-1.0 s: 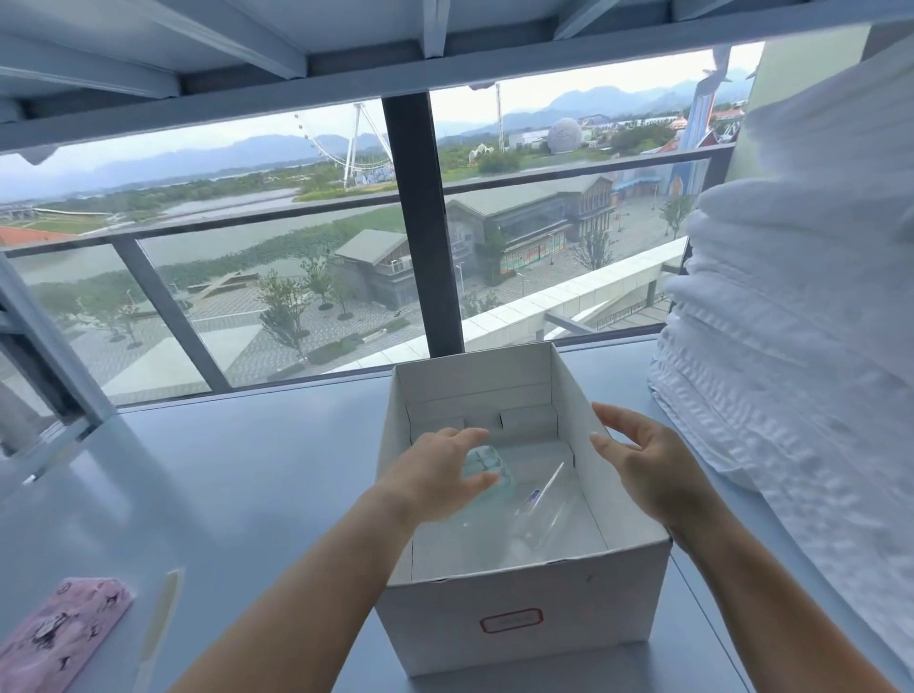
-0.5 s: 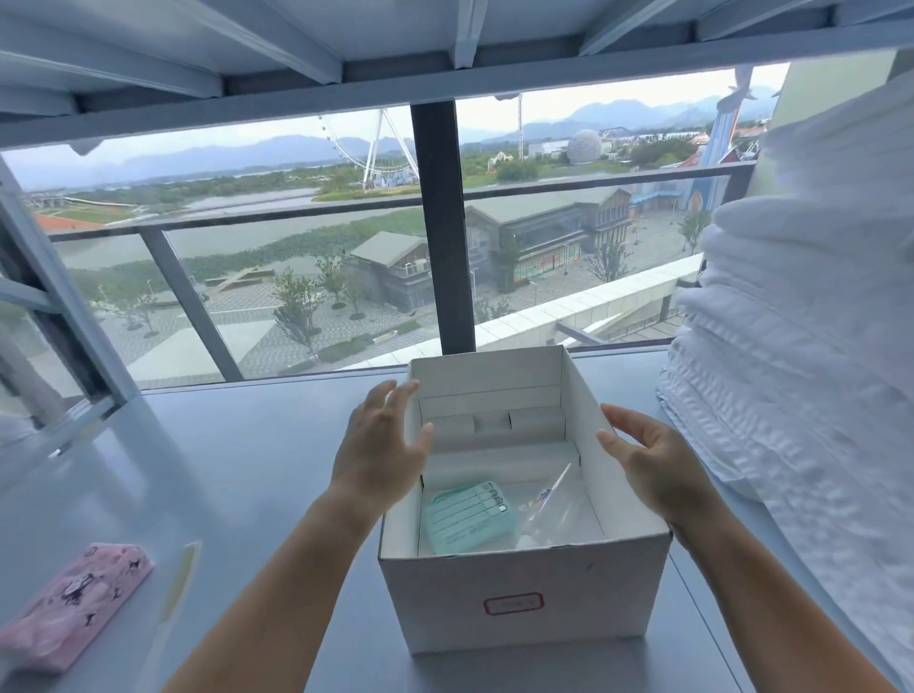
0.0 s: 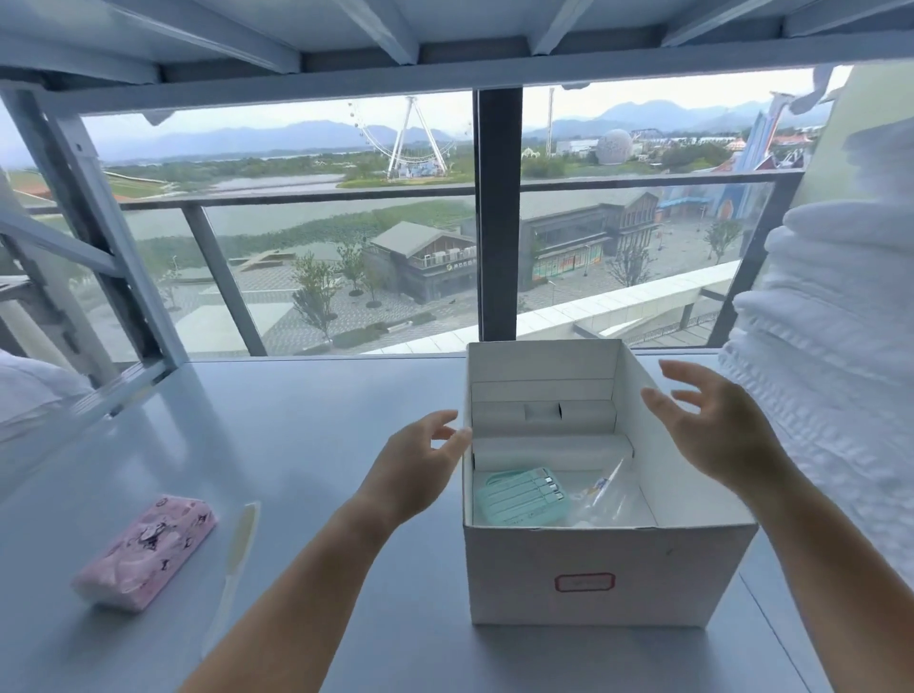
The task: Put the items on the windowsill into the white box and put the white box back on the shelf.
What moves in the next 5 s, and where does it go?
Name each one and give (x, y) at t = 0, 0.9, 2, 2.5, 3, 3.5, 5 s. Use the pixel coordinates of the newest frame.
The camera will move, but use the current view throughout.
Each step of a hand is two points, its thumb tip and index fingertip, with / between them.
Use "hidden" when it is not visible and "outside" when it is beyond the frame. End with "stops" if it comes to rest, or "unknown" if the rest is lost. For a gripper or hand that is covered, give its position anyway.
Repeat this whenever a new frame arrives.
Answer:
white cardboard box: (578, 483) (578, 483) (578, 483) (578, 483) (578, 483) (570, 490) (340, 608)
pink tissue pack: (149, 550) (150, 544) (349, 407) (547, 378) (555, 425) (551, 430) (239, 581)
pale translucent comb: (234, 569) (234, 569) (516, 376) (552, 419) (584, 456) (583, 464) (290, 613)
mint green case: (521, 499) (521, 499) (521, 499) (521, 499) (521, 499) (525, 500) outside
clear plastic bottle: (606, 497) (606, 497) (606, 497) (606, 497) (606, 497) (607, 499) (344, 648)
left hand: (466, 425)/(457, 403) (146, 556)/(155, 510) (354, 426)/(358, 363) (560, 402)/(549, 343) (564, 402)/(554, 372) (483, 417)/(475, 380) (94, 660)/(124, 566)
right hand: (642, 388)/(656, 357) (213, 554)/(259, 522) (502, 385)/(533, 368) (645, 438)/(666, 410) (658, 438)/(660, 407) (658, 439)/(666, 407) (416, 566)/(395, 509)

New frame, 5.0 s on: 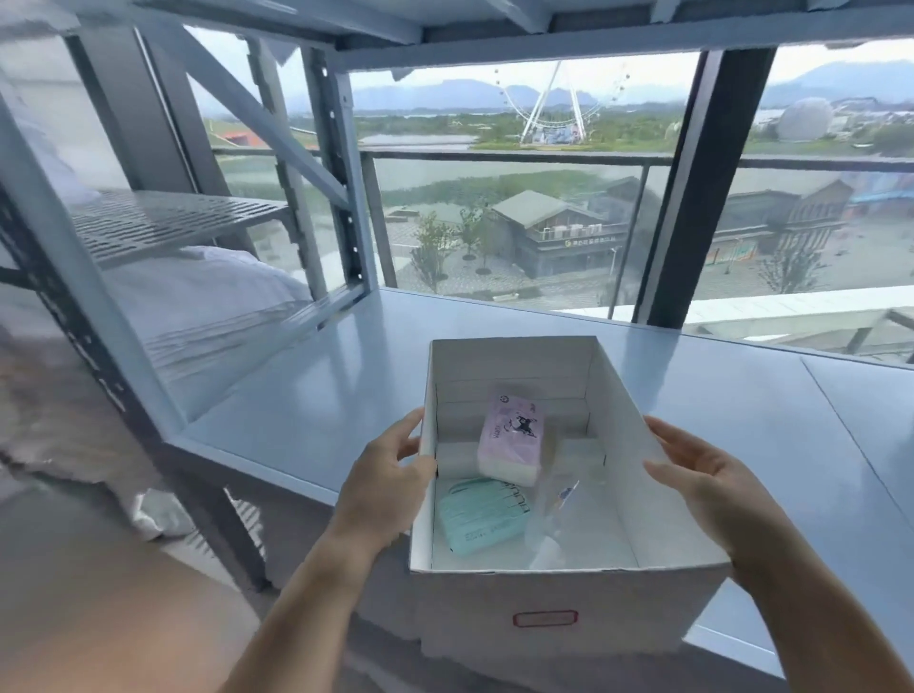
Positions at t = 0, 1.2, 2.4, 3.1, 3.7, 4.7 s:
white cardboard box: (543, 493) outside hidden hidden hidden hidden
pink tissue pack: (511, 439) outside hidden hidden hidden hidden
pale translucent comb: (546, 472) outside hidden hidden hidden hidden
mint green case: (483, 516) outside hidden hidden hidden hidden
clear plastic bottle: (558, 517) outside hidden hidden hidden hidden
left hand: (427, 458)/(455, 403) outside unknown
right hand: (643, 468)/(627, 421) outside unknown

